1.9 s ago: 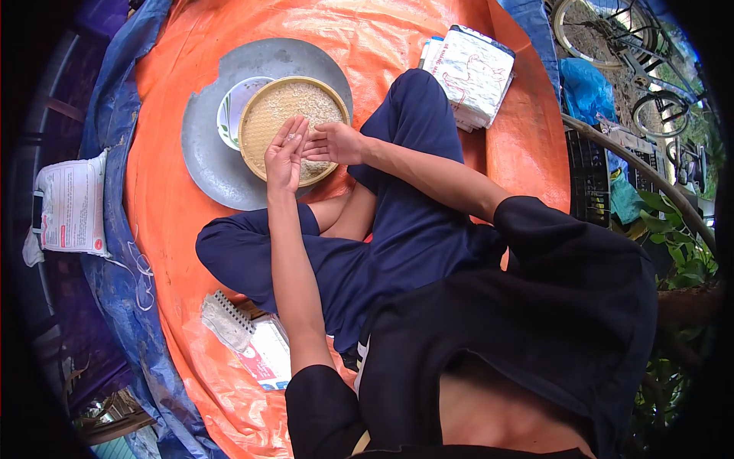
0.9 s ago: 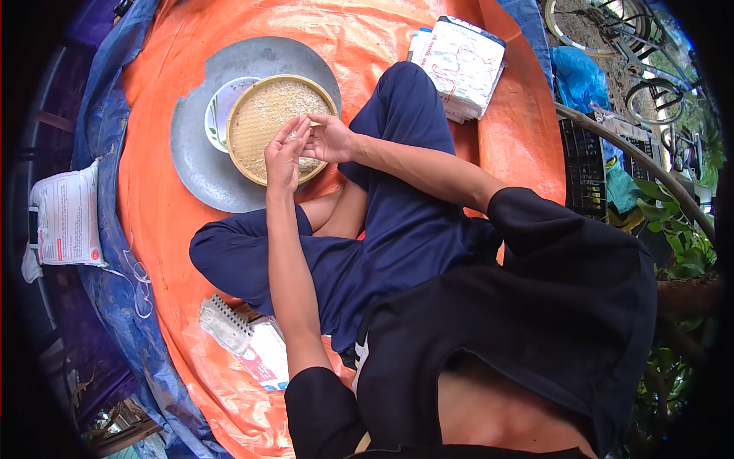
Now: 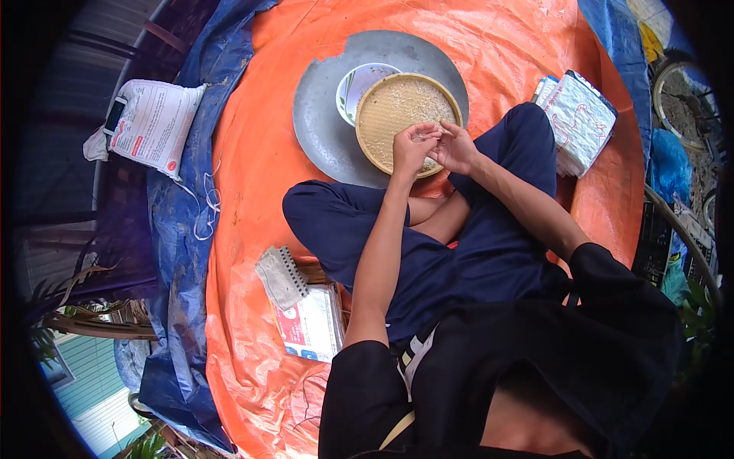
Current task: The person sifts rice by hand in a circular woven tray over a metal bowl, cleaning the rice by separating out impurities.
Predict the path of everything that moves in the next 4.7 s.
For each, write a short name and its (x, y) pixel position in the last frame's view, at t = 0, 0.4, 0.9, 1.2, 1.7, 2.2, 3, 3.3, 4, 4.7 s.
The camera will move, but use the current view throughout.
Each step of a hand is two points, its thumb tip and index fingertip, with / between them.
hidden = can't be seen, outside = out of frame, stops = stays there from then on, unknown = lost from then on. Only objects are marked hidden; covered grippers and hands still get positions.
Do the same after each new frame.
small handful of rice grains: (422, 138) (425, 138) (379, 133) (383, 134) (384, 135) (404, 135) hidden hidden (406, 138) (407, 135)
left hand: (435, 140)/(433, 126) (434, 140)/(432, 128) (396, 127)/(388, 119) (399, 127)/(389, 120) (401, 127)/(394, 120) (418, 133)/(413, 123) (420, 141)/(416, 133) (421, 140)/(420, 135) (419, 137)/(414, 127) (423, 135)/(416, 125)

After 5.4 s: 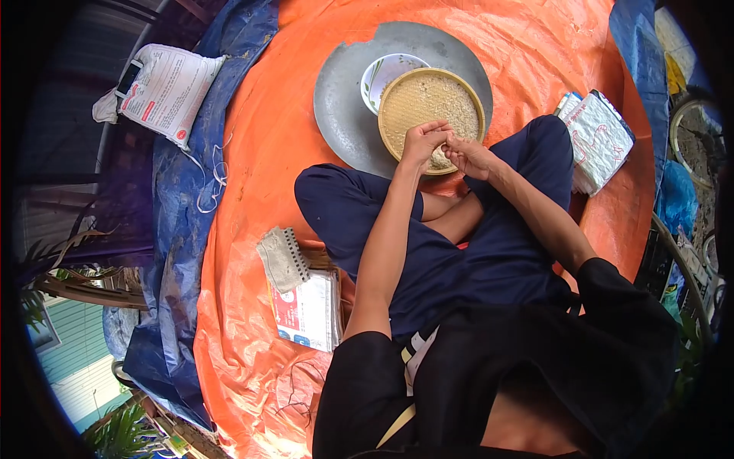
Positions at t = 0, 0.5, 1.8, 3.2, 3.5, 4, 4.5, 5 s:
small handful of rice grains: (435, 132) (427, 124) (431, 128) (443, 133) (441, 133) (431, 128) (423, 126) (419, 125)
left hand: (448, 132)/(446, 123) (418, 110)/(438, 105) (427, 117)/(437, 107) (461, 137)/(457, 118) (459, 137)/(455, 118) (451, 126)/(441, 114) (438, 118)/(432, 113) (424, 112)/(428, 109)
right hand: (450, 137)/(444, 143) (469, 113)/(444, 127) (473, 113)/(442, 127) (474, 114)/(448, 128) (473, 114)/(446, 128) (479, 111)/(445, 122) (455, 143)/(440, 123) (461, 126)/(442, 119)

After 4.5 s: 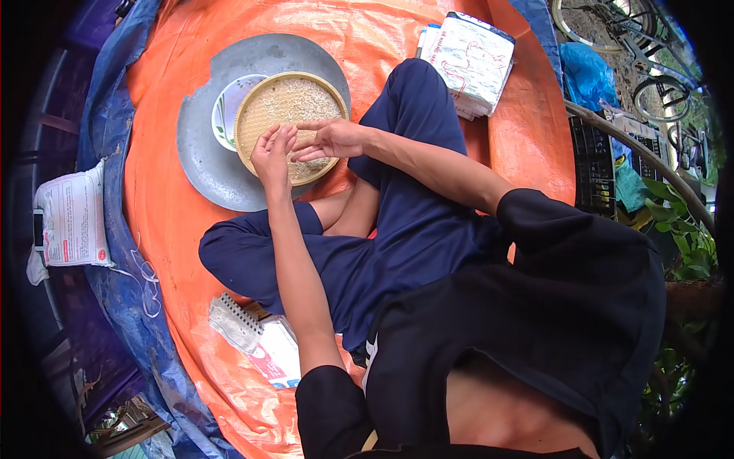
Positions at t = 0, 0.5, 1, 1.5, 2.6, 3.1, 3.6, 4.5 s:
small handful of rice grains: (275, 143) (271, 145) (269, 145) (273, 142) (300, 135) (297, 139) (280, 140) (270, 147)
left hand: (284, 129)/(279, 125) (268, 130)/(273, 124) (261, 139)/(265, 123) (276, 139)/(269, 119) (317, 130)/(306, 114) (317, 133)/(302, 119) (295, 130)/(290, 121) (283, 138)/(273, 128)
right hand: (314, 142)/(294, 129) (311, 123)/(293, 125) (317, 108)/(298, 122) (312, 111)/(297, 132) (317, 107)/(299, 128) (317, 108)/(296, 132) (320, 101)/(293, 126) (309, 116)/(294, 126)

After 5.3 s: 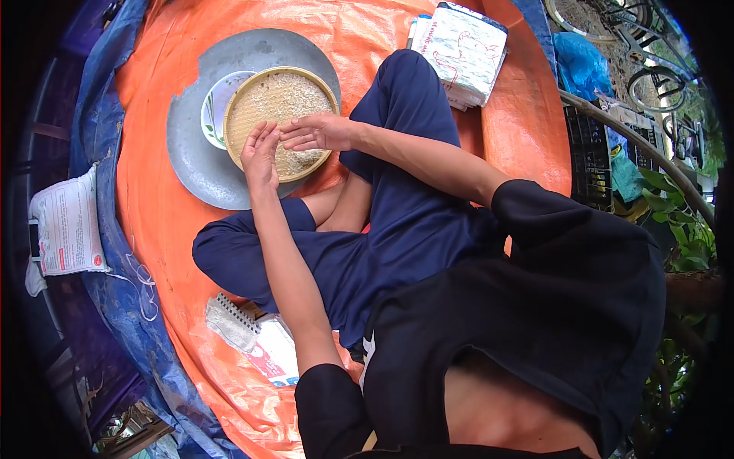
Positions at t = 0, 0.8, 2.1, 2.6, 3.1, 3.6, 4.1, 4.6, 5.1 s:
left hand: (275, 132)/(266, 122) (259, 130)/(265, 118) (245, 130)/(254, 113) (285, 155)/(281, 155) (282, 153)/(283, 155) (285, 156)/(286, 157) (267, 136)/(262, 134) (285, 129)/(279, 126) (289, 132)/(282, 131)
right hand: (294, 120)/(284, 131) (299, 116)/(297, 127) (299, 110)/(289, 130) (304, 104)/(294, 121) (303, 103)/(292, 122) (305, 100)/(292, 120) (304, 103)/(293, 125) (302, 103)/(287, 127) (301, 109)/(293, 130)

